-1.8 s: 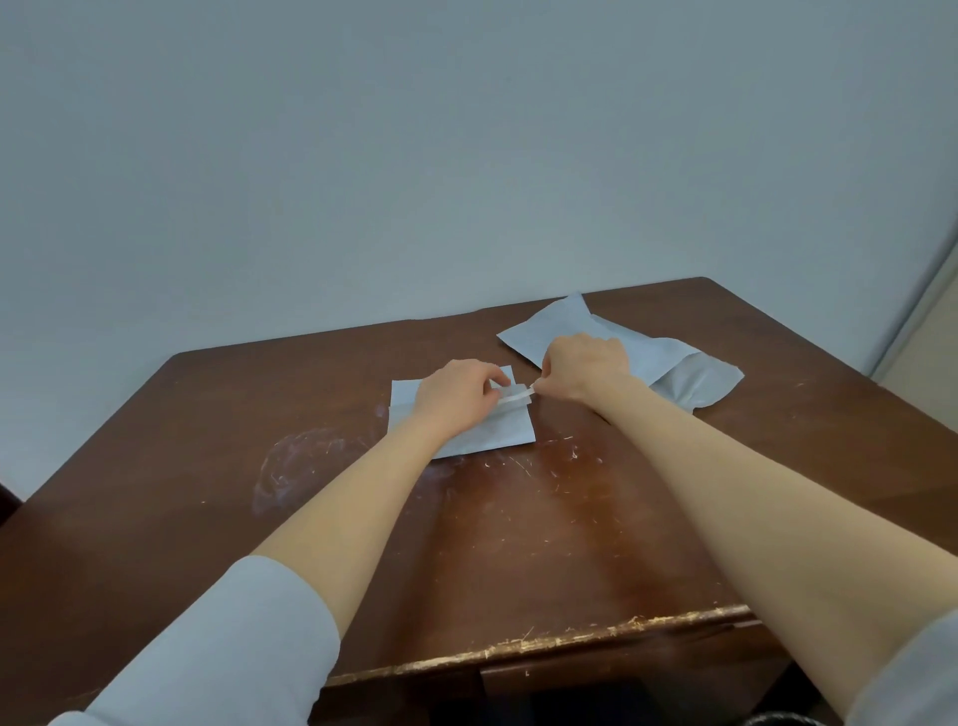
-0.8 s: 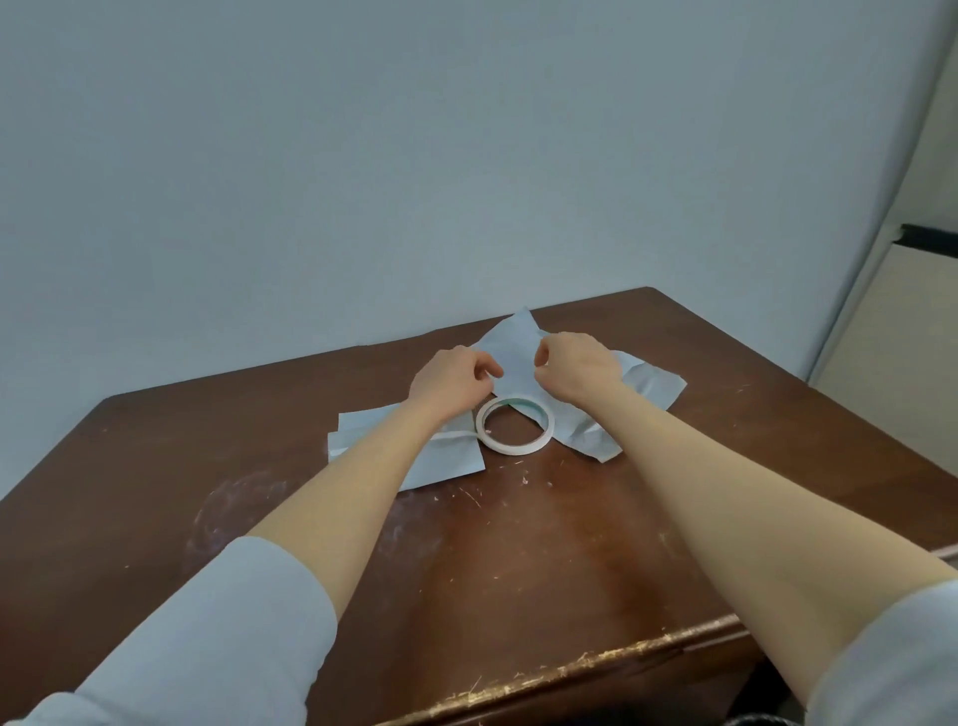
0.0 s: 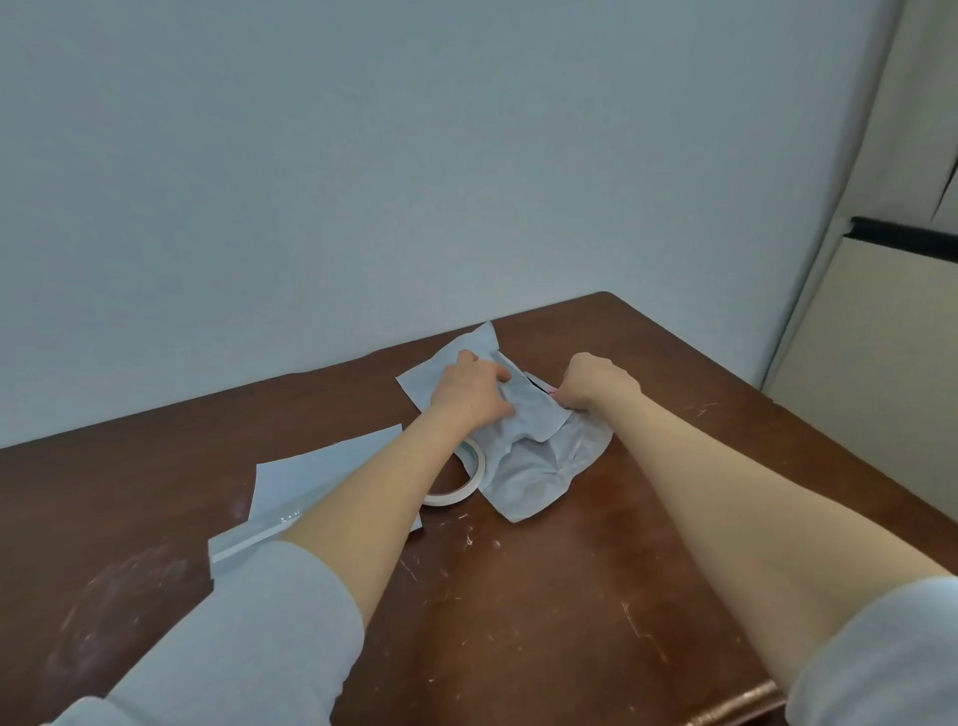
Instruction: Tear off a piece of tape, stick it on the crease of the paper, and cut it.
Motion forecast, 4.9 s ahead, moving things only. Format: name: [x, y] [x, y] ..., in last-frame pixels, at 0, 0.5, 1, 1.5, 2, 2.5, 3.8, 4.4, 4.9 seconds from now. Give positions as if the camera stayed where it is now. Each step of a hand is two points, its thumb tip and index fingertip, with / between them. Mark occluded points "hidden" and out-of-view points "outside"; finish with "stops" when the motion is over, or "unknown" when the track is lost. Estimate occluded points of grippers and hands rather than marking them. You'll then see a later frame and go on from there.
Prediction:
white tape roll: [455, 473] [455, 473] [455, 473] [455, 473] [455, 473] [455, 473] [460, 464] [433, 492] [433, 492]
pink-handled scissors: [548, 389] [573, 359] [495, 320] [387, 387] [404, 410] [356, 426] [474, 377] [409, 419] [428, 414]
small folded gray paper: [311, 497] [311, 497] [311, 497] [311, 497] [311, 497] [329, 513] [319, 536] stops
left hand: [511, 402]/[507, 370] [517, 386]/[517, 356] [499, 344]/[496, 332] [389, 396]/[400, 395] [327, 456]/[336, 458] [319, 496]/[324, 507] [445, 448]/[453, 432] [408, 420]/[422, 451] [426, 429]/[428, 438]
right hand: [555, 396]/[569, 396] [583, 365]/[600, 370] [492, 316]/[509, 322] [399, 418]/[393, 424] [401, 430]/[389, 434] [352, 445]/[357, 443] [456, 393]/[471, 407] [416, 444]/[414, 443] [433, 434]/[430, 445]

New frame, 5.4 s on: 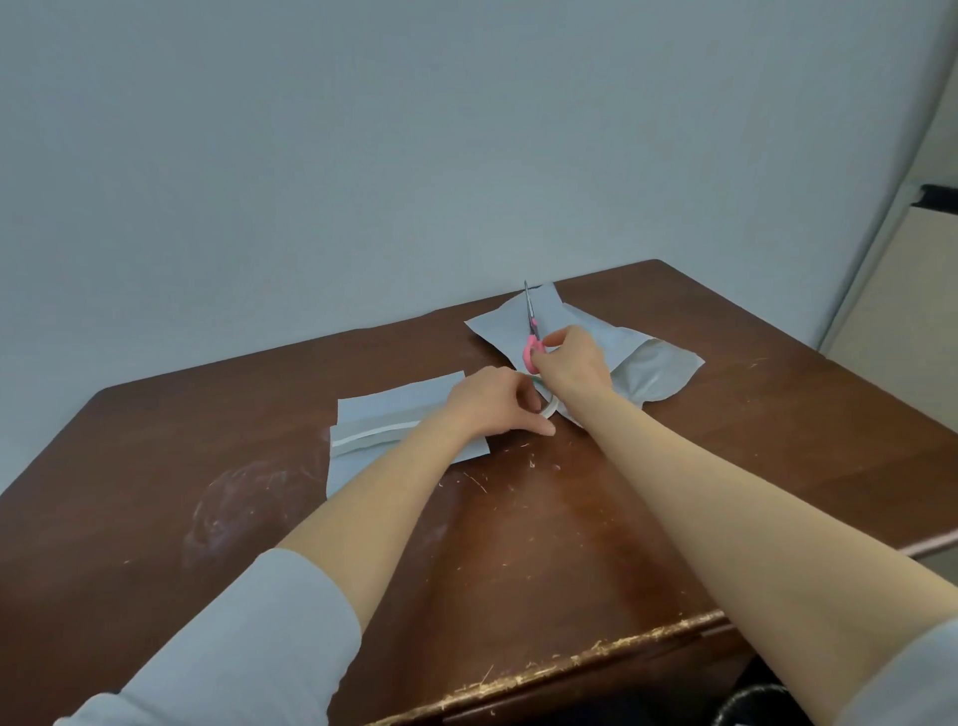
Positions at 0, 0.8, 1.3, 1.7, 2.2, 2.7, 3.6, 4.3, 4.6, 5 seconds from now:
white tape roll: [539, 397] [472, 363] [471, 352] [473, 350] [473, 348] [474, 348] [473, 300] [461, 347] [436, 324] [375, 348]
pink-handled scissors: [533, 335] [518, 389] [518, 428] [500, 420] [498, 419] [497, 420] [515, 391] [521, 377] [503, 348] [440, 339]
left hand: [553, 427]/[536, 416] [459, 364]/[456, 358] [457, 354]/[451, 344] [460, 353]/[454, 344] [461, 352]/[455, 342] [462, 354]/[456, 343] [467, 311]/[469, 303] [465, 359]/[462, 352] [431, 343]/[436, 336] [366, 361]/[377, 358]
right hand: [533, 339]/[539, 356] [517, 408]/[533, 411] [528, 447]/[552, 437] [503, 438]/[516, 438] [502, 436]/[510, 444] [507, 439]/[522, 437] [517, 407]/[506, 412] [519, 389]/[516, 394] [511, 351]/[514, 353] [444, 345]/[456, 344]

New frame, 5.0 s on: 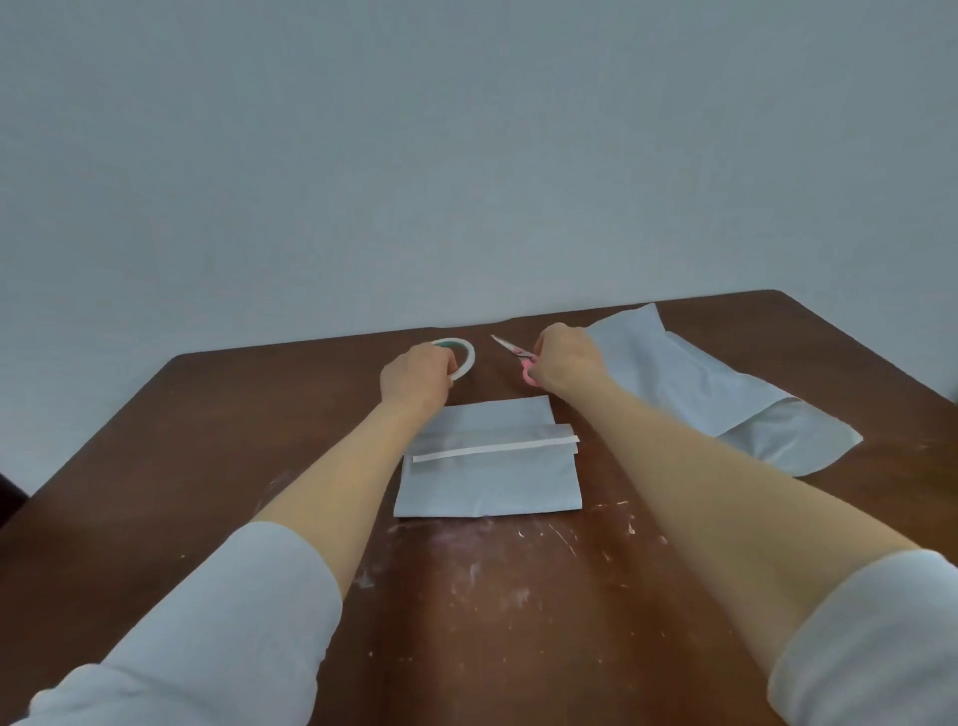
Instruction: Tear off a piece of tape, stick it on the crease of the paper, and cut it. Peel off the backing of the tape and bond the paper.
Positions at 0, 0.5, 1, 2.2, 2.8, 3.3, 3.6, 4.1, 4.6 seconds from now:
pink-handled scissors: [525, 358] [496, 364] [505, 367] stops
white tape backing strip: [495, 448] [495, 448] [495, 448] [508, 459] [497, 455] [433, 456] [506, 454] [428, 457] [534, 451]
left hand: [441, 370]/[452, 368] [433, 372]/[448, 368] [422, 410]/[419, 409] [479, 459]/[490, 443] [431, 437]/[441, 458] [545, 439]/[547, 435] [468, 418]/[471, 414] [393, 450]/[394, 460] [399, 463]/[397, 457]
right hand: [527, 364]/[539, 364] [502, 364]/[514, 360] [572, 405]/[564, 412] [559, 444]/[577, 446] [582, 439]/[572, 448] [573, 448]/[575, 453] [559, 430]/[566, 437] [445, 442]/[435, 438] [427, 449]/[418, 448]

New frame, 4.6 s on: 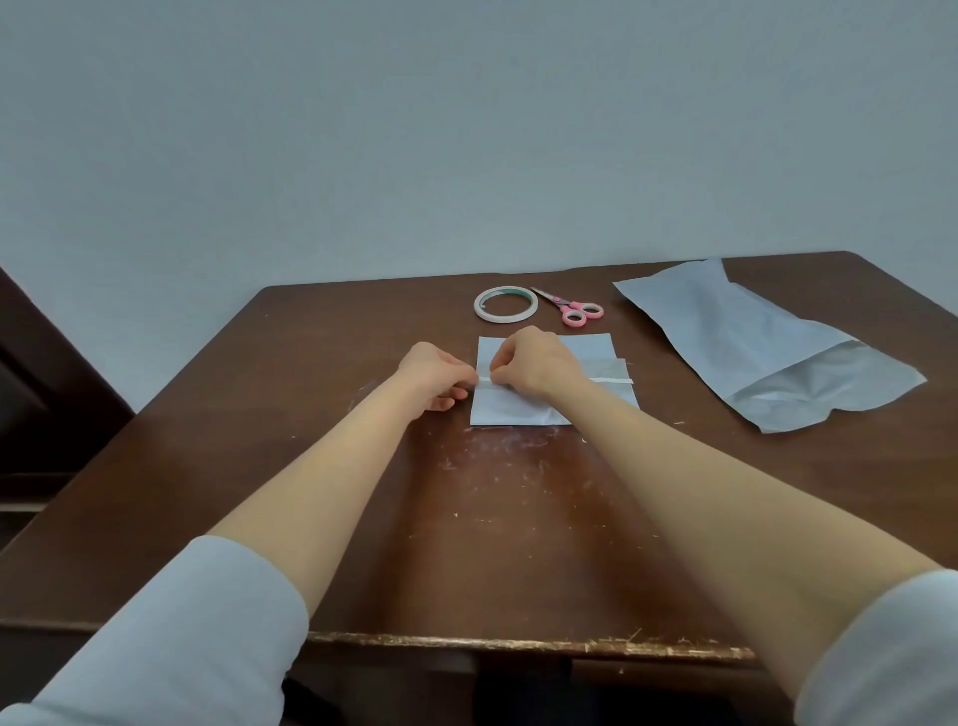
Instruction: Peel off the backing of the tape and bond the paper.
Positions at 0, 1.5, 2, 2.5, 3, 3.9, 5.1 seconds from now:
small folded gray paper: [549, 382] [550, 383] [599, 380] [635, 378] stops
white tape backing strip: [599, 380] [606, 381] [659, 381] [695, 383] [691, 380] stops
left hand: [475, 380]/[471, 377] [484, 360]/[473, 363] [535, 361]/[528, 360] [571, 366]/[568, 363] [568, 364]/[567, 362] stops
right hand: [500, 370]/[491, 370] [510, 356]/[508, 341] [556, 356]/[551, 355] [591, 345]/[587, 349] [586, 353]/[571, 360] [581, 350]/[571, 360] [579, 362]/[573, 364]

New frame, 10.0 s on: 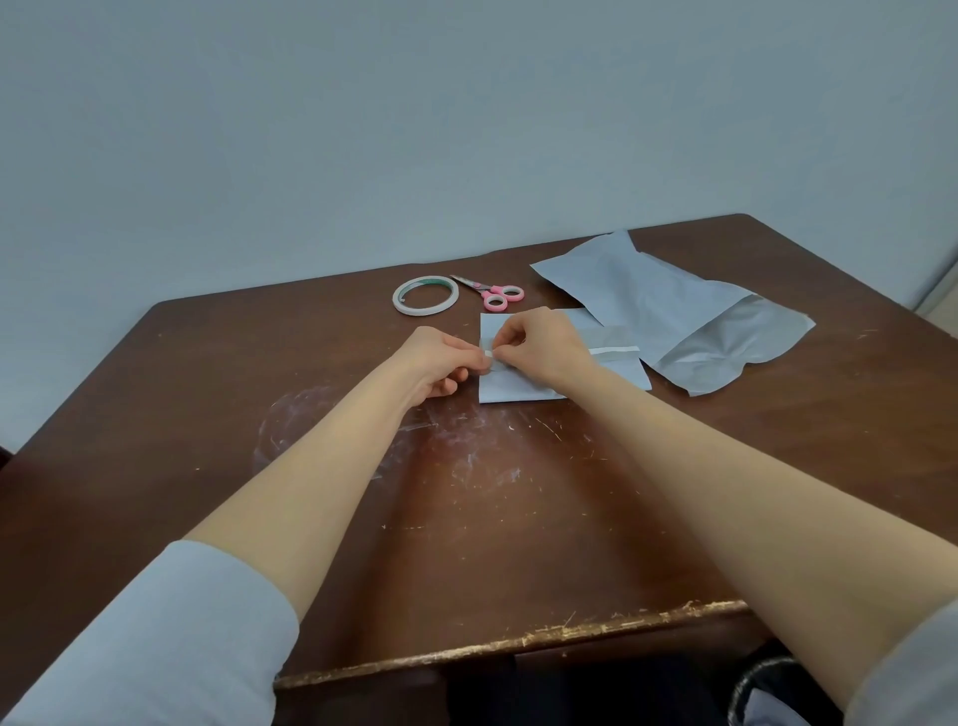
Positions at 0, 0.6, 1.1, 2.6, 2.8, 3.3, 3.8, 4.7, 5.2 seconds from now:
white tape backing strip: [605, 350] [606, 349] [603, 349] [537, 335] [560, 328] [633, 305] [671, 282] [679, 299] [683, 304]
left hand: [489, 365]/[485, 361] [484, 366]/[483, 362] [482, 363]/[484, 361] [473, 363]/[472, 362] [473, 363]/[470, 360] [470, 363]/[469, 360] [466, 365]/[470, 360] [598, 329]/[580, 291] [626, 352]/[615, 342]
right hand: [503, 346]/[493, 351] [497, 343]/[490, 349] [490, 343]/[489, 347] [563, 323]/[555, 330] [597, 317]/[593, 319] [702, 274]/[685, 266] [753, 234]/[750, 231] [753, 238]/[749, 231] [783, 235]/[776, 229]

